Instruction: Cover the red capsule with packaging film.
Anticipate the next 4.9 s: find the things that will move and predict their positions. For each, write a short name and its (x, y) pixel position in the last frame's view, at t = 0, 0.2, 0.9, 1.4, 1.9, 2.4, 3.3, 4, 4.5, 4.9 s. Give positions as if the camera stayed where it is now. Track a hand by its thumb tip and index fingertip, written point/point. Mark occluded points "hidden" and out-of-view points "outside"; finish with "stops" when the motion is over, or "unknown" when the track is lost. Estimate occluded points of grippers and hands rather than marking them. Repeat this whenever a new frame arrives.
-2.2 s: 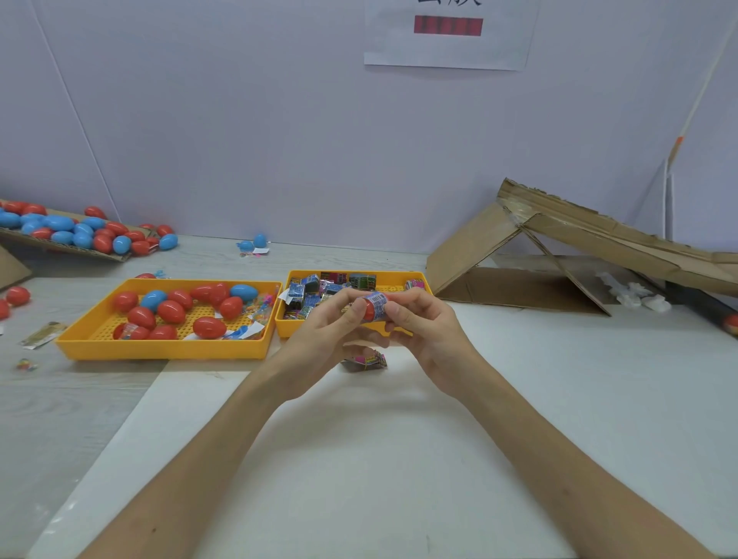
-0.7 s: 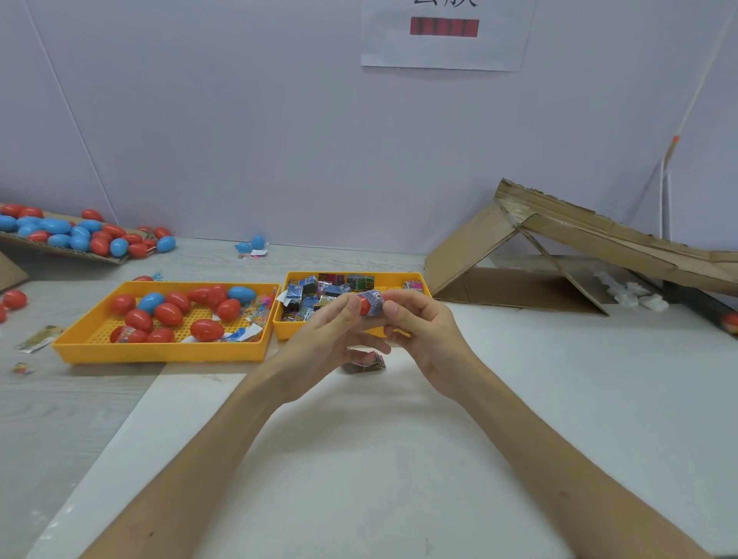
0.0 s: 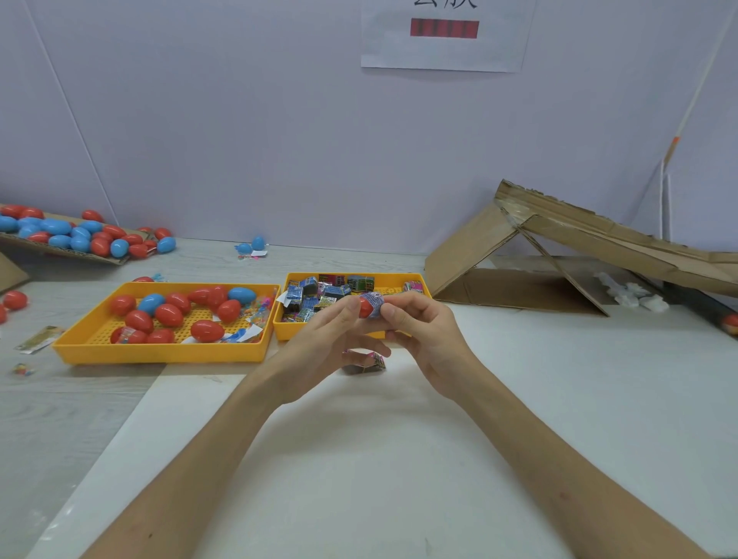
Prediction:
left hand: (362, 298)/(388, 306) (360, 294)/(391, 304) (358, 289)/(402, 304) (356, 288)/(400, 302) (352, 282)/(399, 300) (351, 283)/(396, 302) (362, 291)/(387, 318) (362, 297)/(373, 312) (372, 313)/(370, 325) (371, 311)/(363, 328)
right hand: (384, 308)/(377, 304) (381, 314)/(375, 299) (387, 304)/(381, 310) (378, 316)/(378, 306) (372, 312)/(375, 299) (381, 311)/(377, 306) (369, 321)/(366, 294) (357, 337)/(361, 289) (362, 335)/(360, 301) (357, 331)/(361, 301)

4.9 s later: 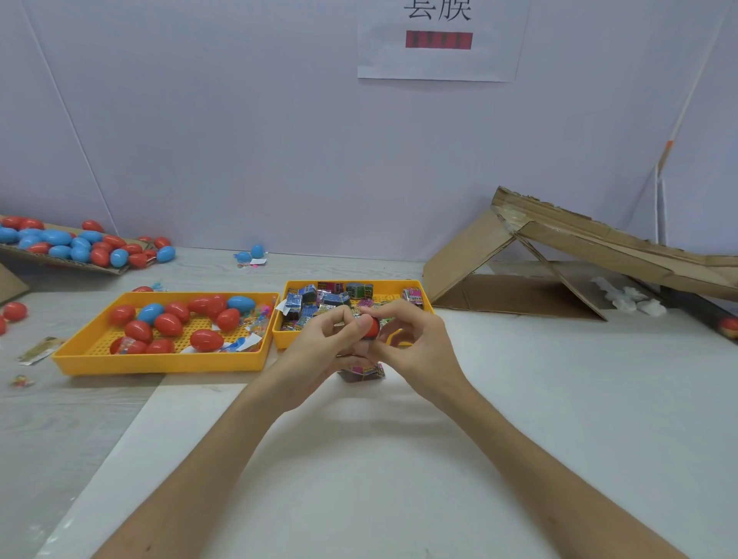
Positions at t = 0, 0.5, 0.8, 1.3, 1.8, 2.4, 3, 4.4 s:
red egg-shaped capsule: (370, 327) (382, 317) (376, 319) (385, 302) (381, 295) (661, 240) hidden hidden
blue printed film sleeve: (372, 316) (373, 315) (369, 318) (392, 302) (385, 299) (664, 240) hidden hidden
bundle of printed film sleeves: (362, 372) (362, 372) (362, 372) (362, 372) (360, 364) (356, 349) (357, 347) (357, 361)
left hand: (370, 319)/(362, 335) (361, 315)/(363, 316) (362, 319)/(363, 313) (358, 329)/(359, 332) (370, 370)/(373, 358) (364, 357)/(370, 340) (364, 355)/(369, 329) (366, 371)/(375, 349)
right hand: (356, 339)/(359, 309) (366, 329)/(373, 303) (362, 331)/(364, 303) (389, 302)/(387, 299) (386, 290)/(379, 292) (410, 328)/(394, 322) (378, 359)/(367, 347) (380, 368)/(372, 370)

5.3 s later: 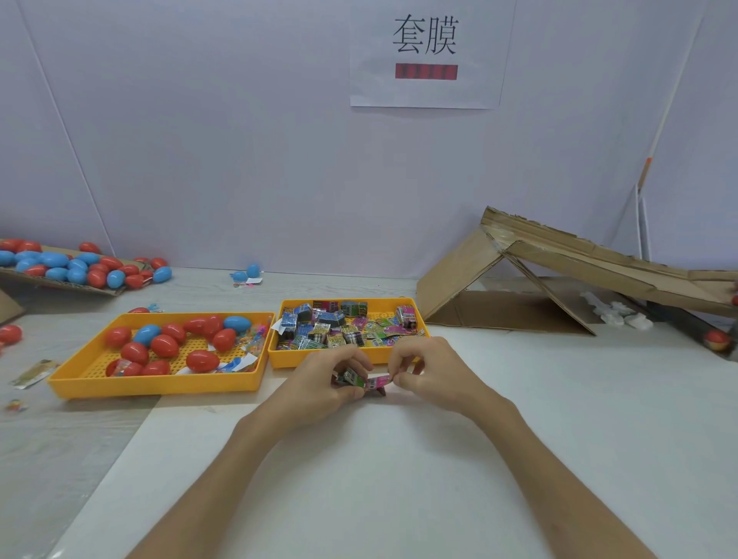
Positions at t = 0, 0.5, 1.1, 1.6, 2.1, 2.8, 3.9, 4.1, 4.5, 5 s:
pink printed film sleeve: (378, 382) (383, 358) (372, 362) (370, 363) (374, 357) (375, 351) (385, 350) (383, 349) (385, 346) (390, 346)
red egg-shaped capsule: (202, 361) (202, 361) (202, 361) (202, 361) (202, 361) (202, 361) hidden hidden (300, 319) (333, 350)
left hand: (362, 390)/(371, 368) (373, 390)/(374, 364) (368, 359)/(371, 367) (366, 353)/(377, 363) (363, 352)/(373, 370) (365, 348)/(376, 335) (225, 333)/(229, 318) (215, 354)/(219, 343) (294, 300)/(312, 312) (364, 340)/(369, 350)
right hand: (402, 378)/(393, 382) (390, 347)/(389, 345) (374, 363)/(374, 338) (372, 372)/(368, 340) (387, 358)/(374, 337) (385, 353)/(374, 346) (381, 351)/(384, 346) (383, 346)/(380, 341) (385, 341)/(381, 341) (396, 350)/(383, 333)

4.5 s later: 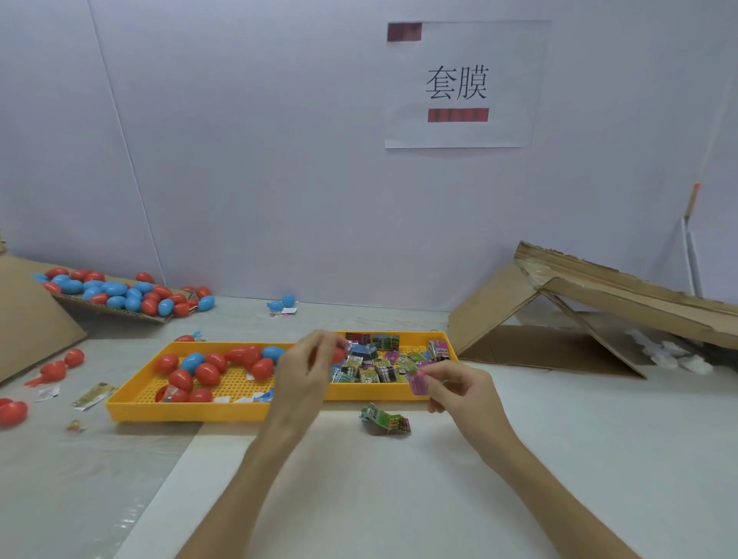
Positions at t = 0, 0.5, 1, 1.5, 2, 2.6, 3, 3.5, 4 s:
pink printed film sleeve: (420, 384) (424, 383) (415, 389) (406, 386) (402, 381) (417, 370) (413, 367) (410, 374) (403, 372)
red egg-shaped capsule: (338, 355) (369, 387) (378, 395) (369, 391) (368, 392) (388, 379) (395, 376) (393, 383) (392, 383)
left hand: (331, 334)/(347, 347) (398, 377)/(403, 387) (417, 400)/(415, 390) (404, 388)/(402, 393) (401, 390)/(398, 394) (389, 380)/(406, 363) (391, 372)/(399, 364) (396, 374)/(403, 364) (397, 378)/(399, 369)
right hand: (419, 378)/(415, 378) (430, 388)/(417, 371) (427, 389)/(415, 371) (411, 382)/(413, 385) (405, 386)/(407, 361) (421, 375)/(424, 355) (421, 374)/(424, 357) (419, 375)/(419, 363) (404, 387)/(404, 375)

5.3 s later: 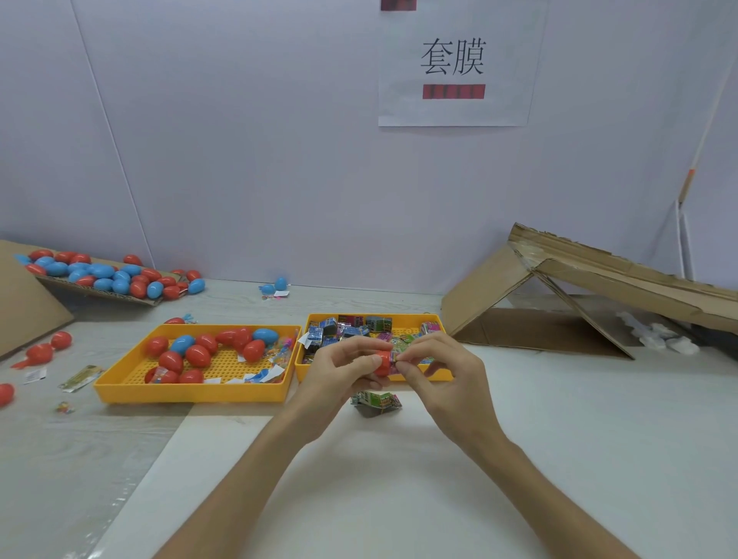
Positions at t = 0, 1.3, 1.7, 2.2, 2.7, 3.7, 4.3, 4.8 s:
left hand: (380, 358)/(393, 349) (392, 363)/(391, 352) (394, 366)/(389, 342) (393, 368)/(390, 350) (387, 369)/(382, 341) (387, 358)/(393, 346) (387, 359)/(390, 353) (390, 364)/(392, 358)
right hand: (400, 362)/(400, 363) (394, 368)/(396, 361) (393, 373)/(395, 348) (392, 375)/(393, 352) (407, 343)/(407, 332) (395, 369)/(395, 344) (396, 368)/(392, 346) (394, 373)/(391, 353)

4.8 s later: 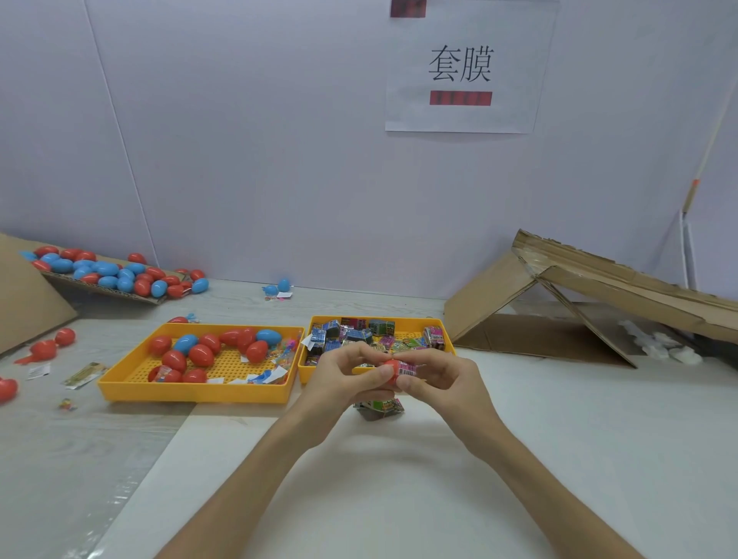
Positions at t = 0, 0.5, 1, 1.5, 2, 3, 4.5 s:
pink printed film sleeve: (406, 370) (405, 362) (405, 364) (405, 376) (399, 355) (392, 347) (386, 352)
red egg-shaped capsule: (395, 371) (396, 367) (396, 367) (396, 378) (392, 363) (394, 355) (392, 362)
left hand: (394, 368)/(396, 362) (391, 358)/(390, 361) (391, 359)/(397, 352) (395, 371)/(390, 371) (388, 361)/(388, 357) (390, 355)/(398, 335) (400, 361)/(409, 347)
right hand: (398, 377)/(394, 357) (403, 368)/(397, 344) (396, 374)/(396, 351) (389, 388)/(393, 361) (398, 368)/(402, 339) (403, 370)/(405, 340) (397, 377)/(393, 344)

